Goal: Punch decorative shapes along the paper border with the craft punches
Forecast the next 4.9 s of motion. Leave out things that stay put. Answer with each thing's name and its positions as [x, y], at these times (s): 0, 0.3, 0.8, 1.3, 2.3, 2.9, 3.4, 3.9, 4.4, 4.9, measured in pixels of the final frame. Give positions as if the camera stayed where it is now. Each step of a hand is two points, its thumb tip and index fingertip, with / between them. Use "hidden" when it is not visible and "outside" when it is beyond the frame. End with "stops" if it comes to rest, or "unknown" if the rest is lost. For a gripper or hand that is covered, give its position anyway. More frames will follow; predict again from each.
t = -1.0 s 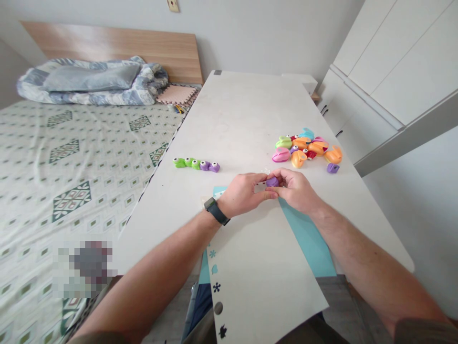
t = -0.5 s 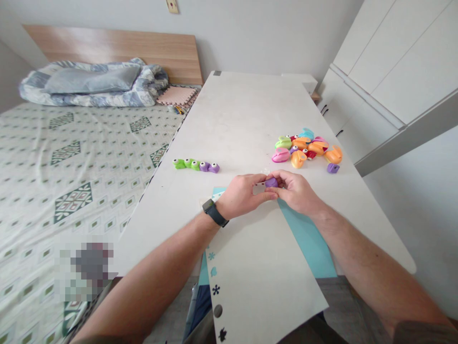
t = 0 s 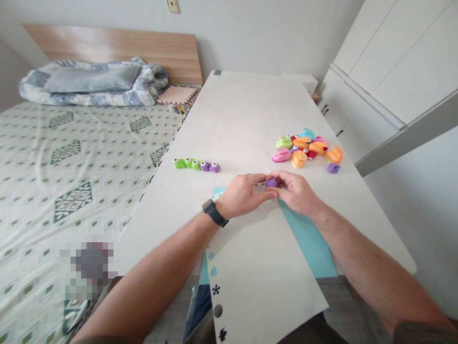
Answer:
small purple craft punch: [271, 183] [270, 183] [272, 181] [278, 177] [288, 169] [288, 170] [284, 175] [276, 180] stops
left hand: [277, 194]/[275, 184] [277, 194]/[275, 185] [278, 194]/[274, 180] [265, 187]/[265, 181] [260, 185]/[262, 186] [260, 184]/[262, 182] [264, 184]/[266, 177] [270, 186]/[273, 184] [269, 187]/[276, 183] [271, 188]/[271, 179]
right hand: [268, 190]/[263, 180] [268, 191]/[263, 180] [267, 189]/[264, 178] [274, 183]/[273, 175] [300, 156]/[279, 170] [303, 155]/[278, 174] [292, 160]/[277, 177] [283, 167]/[275, 187] [282, 167]/[274, 185] [282, 167]/[275, 180]

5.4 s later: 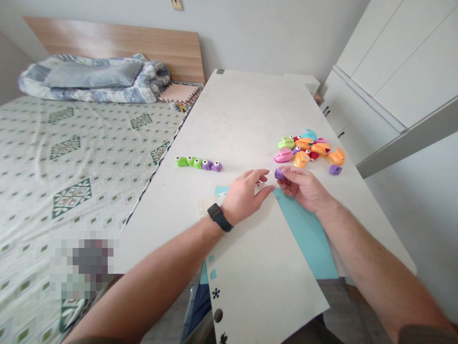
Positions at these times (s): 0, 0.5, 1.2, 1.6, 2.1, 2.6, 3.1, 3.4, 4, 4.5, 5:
right hand: [282, 170]/[279, 174] [281, 167]/[283, 171] [282, 166]/[281, 168] [282, 165]/[281, 166] [287, 158]/[281, 166] [283, 164]/[282, 167] [281, 164]/[281, 169] [282, 164]/[282, 169] [281, 165]/[283, 170] [286, 159]/[285, 169] [287, 158]/[283, 169]

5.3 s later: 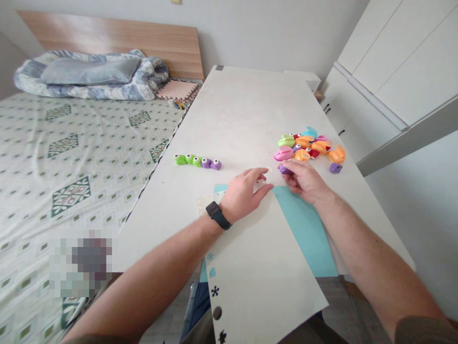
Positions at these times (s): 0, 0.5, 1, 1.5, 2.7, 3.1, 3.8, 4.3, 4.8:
right hand: [283, 162]/[283, 168] [287, 156]/[285, 166] [294, 154]/[283, 165] [294, 156]/[284, 166] [280, 162]/[280, 168] [278, 156]/[279, 162] [282, 155]/[283, 165] [279, 160]/[282, 166] [277, 160]/[282, 167]

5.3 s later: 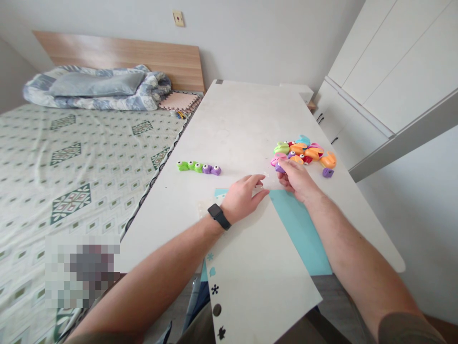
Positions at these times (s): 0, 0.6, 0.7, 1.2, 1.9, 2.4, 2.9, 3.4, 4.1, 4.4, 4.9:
white paper with punched border: [258, 265] [258, 265] [258, 265] [258, 265] [258, 265] [258, 265] [258, 265] [258, 265] [261, 254] stops
small purple craft punch: [280, 169] [275, 168] [277, 169] [276, 170] [267, 164] [229, 163] [218, 163] stops
left hand: [267, 191]/[267, 179] [267, 191]/[266, 179] [266, 191]/[265, 178] [264, 190]/[263, 177] [260, 191]/[260, 182] [258, 191]/[259, 186] [253, 188]/[255, 190] [252, 185]/[257, 185] stops
right hand: [279, 159]/[280, 168] [275, 162]/[276, 164] [278, 160]/[278, 162] [277, 161]/[277, 164] [263, 161]/[264, 163] [221, 159]/[229, 161] [208, 159]/[218, 162] [230, 151]/[235, 157] [278, 182]/[279, 186] [312, 166]/[316, 165] [325, 168]/[332, 166]

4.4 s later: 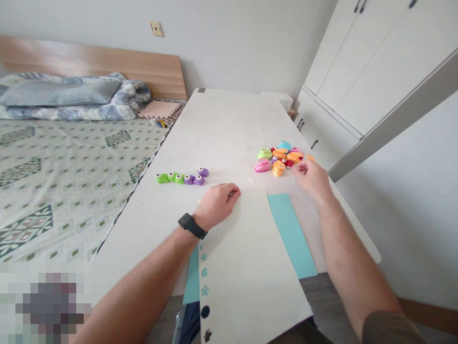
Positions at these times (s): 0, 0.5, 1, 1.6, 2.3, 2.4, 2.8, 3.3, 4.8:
white paper with punched border: [249, 263] [249, 261] [250, 263] [249, 261] [255, 251] [257, 249] [265, 236] [272, 227] [268, 236]
small purple craft punch: [309, 174] [312, 171] [276, 172] [274, 176] [274, 177] [275, 176] [286, 170] [268, 173] [250, 181]
left hand: [239, 192]/[240, 195] [239, 193]/[240, 196] [238, 193]/[239, 196] [239, 192]/[240, 195] [234, 186]/[234, 190] [233, 185]/[233, 189] [232, 185]/[230, 191] [233, 188]/[232, 191] [243, 193]/[234, 203]
right hand: [293, 170]/[297, 169] [306, 171]/[312, 169] [277, 170]/[277, 166] [277, 173]/[272, 172] [275, 175]/[275, 178] [276, 175]/[276, 177] [289, 168]/[286, 169] [263, 176]/[265, 177] [248, 188]/[247, 181]

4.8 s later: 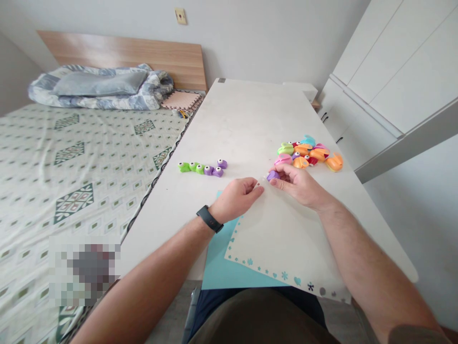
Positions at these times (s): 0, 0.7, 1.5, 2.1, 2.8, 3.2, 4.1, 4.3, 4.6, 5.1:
small purple craft punch: [273, 176] [270, 181] [270, 183] [270, 184] [269, 185] [269, 186] [276, 172] [277, 170] [276, 171] [273, 174]
left hand: [265, 188]/[254, 198] [264, 188]/[254, 198] [264, 189]/[254, 199] [265, 191]/[255, 199] [273, 196]/[259, 196] [273, 197]/[258, 196] [264, 191]/[260, 195] [264, 191]/[259, 196] [264, 192]/[259, 197] [266, 196]/[269, 182]
right hand: [270, 183]/[269, 175] [268, 190]/[263, 178] [266, 191]/[264, 184] [264, 193]/[264, 187] [270, 194]/[264, 190] [269, 195]/[264, 191] [277, 172]/[272, 173] [281, 166]/[273, 172] [280, 164]/[272, 173] [278, 167]/[269, 176]

